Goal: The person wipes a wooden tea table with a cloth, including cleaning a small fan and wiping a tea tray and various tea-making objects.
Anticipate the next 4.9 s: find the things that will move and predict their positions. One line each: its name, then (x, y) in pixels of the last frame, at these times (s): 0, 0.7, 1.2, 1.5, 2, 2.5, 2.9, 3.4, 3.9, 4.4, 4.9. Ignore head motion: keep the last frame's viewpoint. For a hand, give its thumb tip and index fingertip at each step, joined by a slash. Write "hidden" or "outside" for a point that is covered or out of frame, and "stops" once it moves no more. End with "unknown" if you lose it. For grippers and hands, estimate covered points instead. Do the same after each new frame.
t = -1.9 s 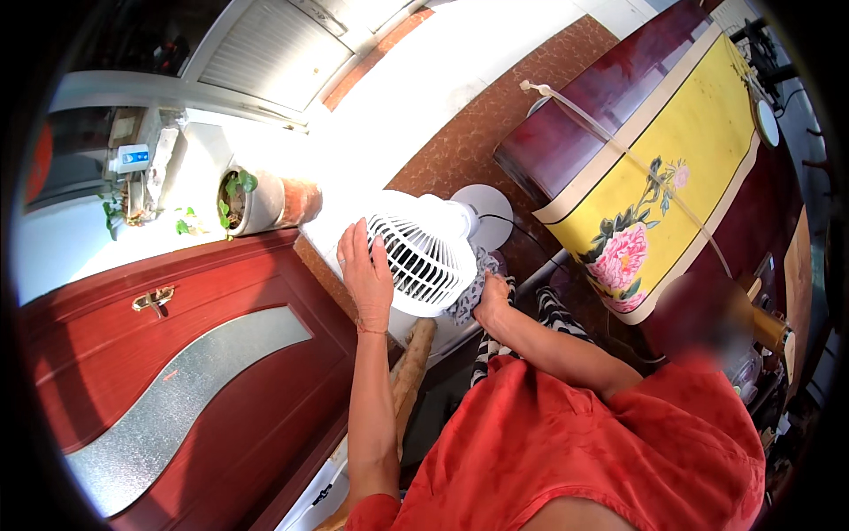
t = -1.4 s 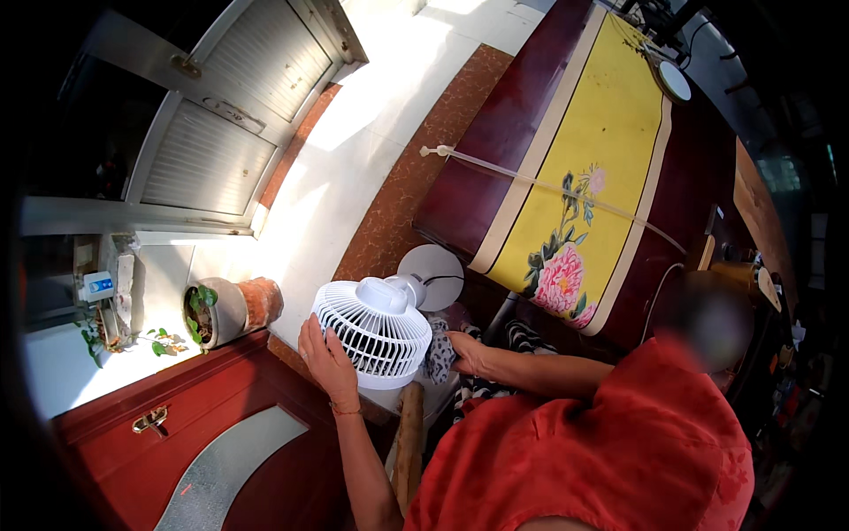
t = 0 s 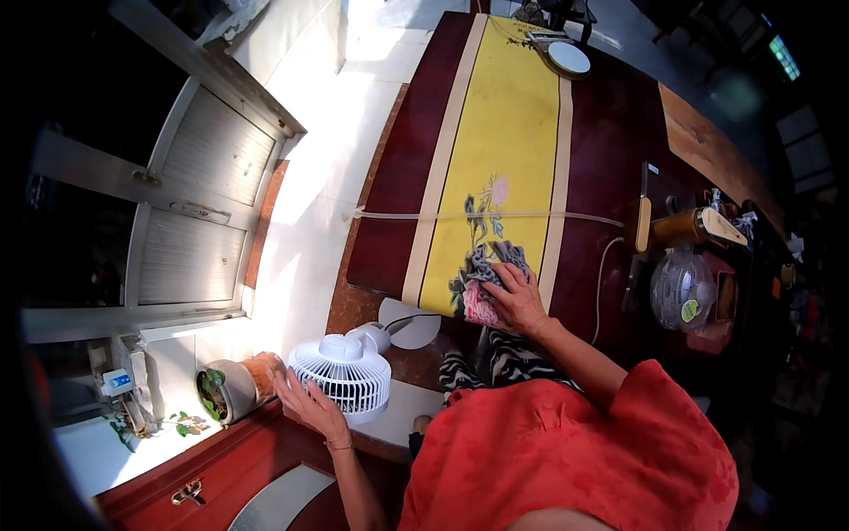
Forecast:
grey patterned cloth: (492, 267) (595, 172) (609, 105) (577, 127) (605, 109) (584, 130) (483, 139) (529, 86) (434, 130) (532, 194) (454, 280)
clear plastic water hose: (488, 215) (489, 229) (491, 249) (485, 250) (488, 250) (479, 243) (473, 243) (468, 256) (466, 249) (479, 222) (490, 195)
left hand: (309, 382)/(293, 369) (421, 242)/(418, 225) (413, 255)/(414, 241) (410, 257)/(408, 244) (410, 259)/(411, 244) (414, 251)/(413, 238) (421, 247)/(418, 234) (424, 254)/(420, 240) (419, 250)/(417, 236) (418, 226)/(416, 217) (419, 180)/(422, 173)
right hand: (499, 298)/(492, 279) (577, 198)/(578, 176) (593, 107)/(597, 96) (574, 133)/(568, 115) (590, 109)/(587, 94) (575, 139)/(571, 122) (472, 158)/(461, 145) (518, 90)/(516, 78) (439, 146)/(422, 140) (534, 217)/(523, 194) (462, 307)/(443, 294)

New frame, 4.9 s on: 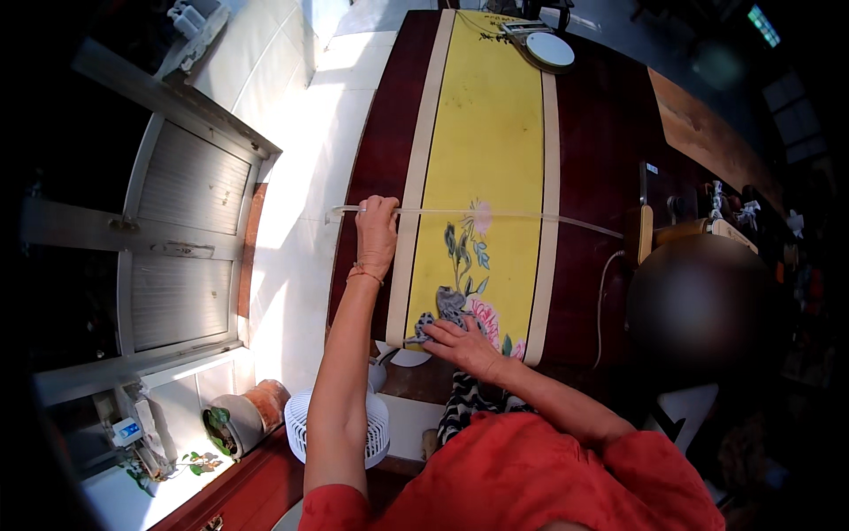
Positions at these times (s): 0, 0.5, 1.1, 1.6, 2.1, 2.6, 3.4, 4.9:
grey patterned cloth: (444, 313) (426, 293) (393, 310) (562, 319) (560, 297) (560, 291) (610, 170) (602, 85)
clear plastic water hose: (478, 214) (483, 192) (483, 192) (483, 192) (483, 192) (483, 192) (485, 206) (488, 221)
left hand: (397, 209)/(399, 201) (385, 216)/(390, 194) (344, 293)/(341, 278) (453, 304)/(447, 277) (451, 307)/(446, 278) (460, 293)/(457, 266) (490, 231)/(492, 206) (489, 243)/(491, 219)
right hand: (455, 340)/(434, 329) (431, 317)/(414, 305) (387, 343)/(373, 335) (554, 336)/(551, 314) (550, 310)/(548, 289) (555, 312)/(549, 292) (602, 173)/(608, 157) (594, 90)/(587, 78)

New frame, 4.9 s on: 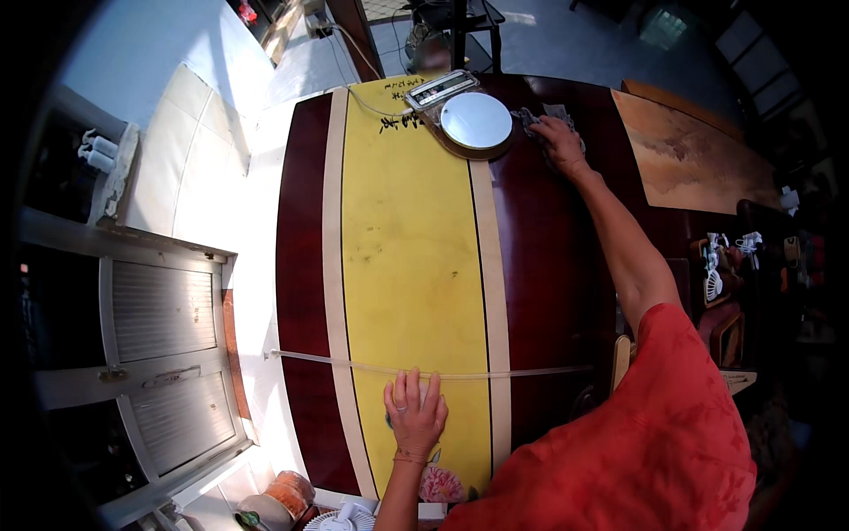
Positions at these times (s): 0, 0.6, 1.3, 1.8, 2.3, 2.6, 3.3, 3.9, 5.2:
grey patterned cloth: (550, 130) (535, 295) (539, 418) (539, 387) (530, 363) (548, 356) (513, 435) (584, 439) (568, 394)
clear plastic water hose: (431, 376) (432, 360) (437, 355) (444, 353) (451, 354) (449, 356) (460, 390) stops
left hand: (437, 399)/(433, 377) (441, 378)/(436, 357) (427, 359)/(427, 345) (424, 356)/(424, 352) (424, 360)/(425, 358) (428, 361)/(428, 360) (438, 423)/(437, 404) (544, 469)/(564, 458) (514, 471)/(543, 460)
right hand: (541, 141)/(530, 126) (526, 310)/(513, 295) (526, 440)/(520, 425) (525, 405)/(525, 385) (513, 374)/(511, 352) (528, 373)/(532, 351) (499, 458)/(492, 443) (572, 453)/(574, 439) (550, 409)/(549, 393)

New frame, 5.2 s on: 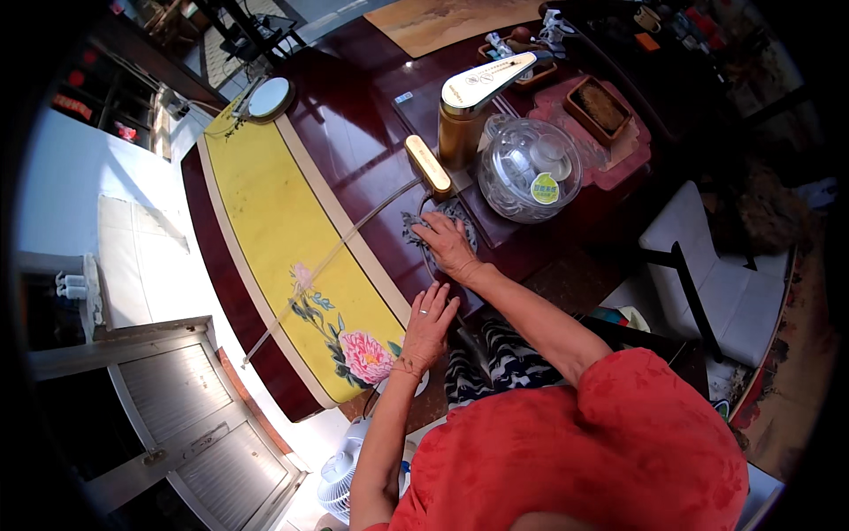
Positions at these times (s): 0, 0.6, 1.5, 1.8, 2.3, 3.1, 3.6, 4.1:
grey patterned cloth: (439, 228) (566, 225) (590, 193) (620, 171) (582, 173) (486, 106) (464, 99) (396, 114)
left hand: (441, 326)/(455, 299) (439, 334)/(451, 303) (477, 292)/(474, 266) (482, 290)/(478, 265) (492, 287)/(488, 262) (581, 216)/(580, 189) (586, 207)/(575, 183) (590, 207)/(579, 180)
right hand: (434, 251)/(417, 235) (562, 244)/(552, 231) (586, 215)/(580, 201) (613, 188)/(608, 169) (585, 190)/(572, 177) (486, 120)/(471, 116) (469, 111)/(456, 109) (406, 119)/(391, 130)

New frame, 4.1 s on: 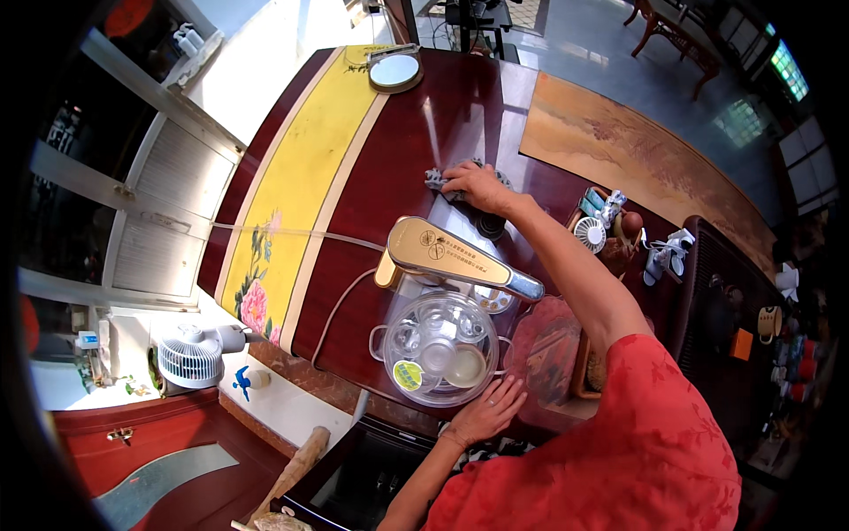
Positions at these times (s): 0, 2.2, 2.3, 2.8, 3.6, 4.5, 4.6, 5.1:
grey patterned cloth: (464, 185) (454, 201) (459, 202) (470, 186) (529, 224) (491, 258) (479, 254) (524, 269)
right hand: (466, 197)/(446, 192) (457, 219)/(441, 226) (458, 227)/(443, 234) (469, 203)/(451, 192) (525, 241)/(512, 229) (487, 264)/(471, 251) (472, 250)/(458, 235) (535, 283)/(520, 263)

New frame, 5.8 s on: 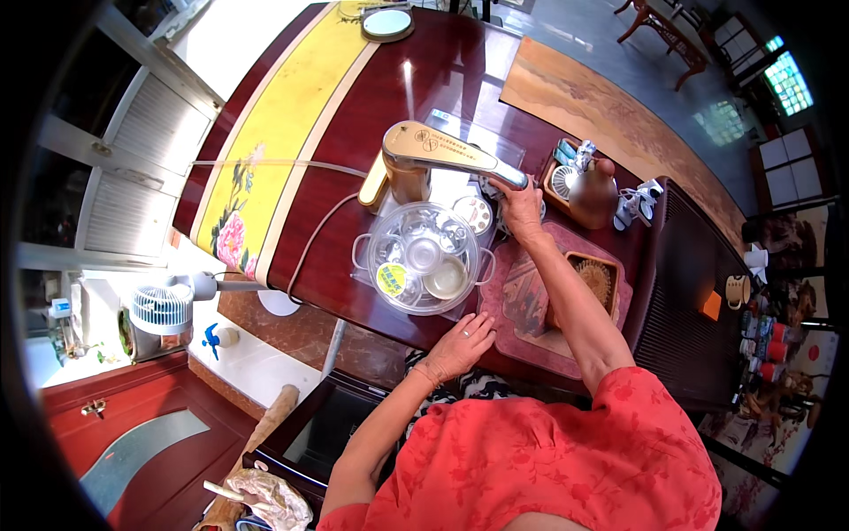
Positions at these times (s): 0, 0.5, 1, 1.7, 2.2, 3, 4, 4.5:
grey patterned cloth: (512, 203) (507, 198) (468, 325) (391, 354) (347, 269) (369, 268) (465, 334) (495, 342)
left hand: (479, 352)/(494, 333) (411, 365)/(412, 345) (394, 322)/(378, 290) (378, 355)/(360, 314) (354, 288)/(349, 263) (371, 269)/(379, 251) (479, 357)/(475, 337) (496, 342)/(496, 323)
right hand: (505, 199)/(493, 182) (491, 195)/(481, 183) (467, 316)/(459, 295) (387, 343)/(379, 322) (433, 359)/(419, 339) (478, 299)/(491, 277) (524, 333)/(520, 315) (529, 369)/(528, 333)

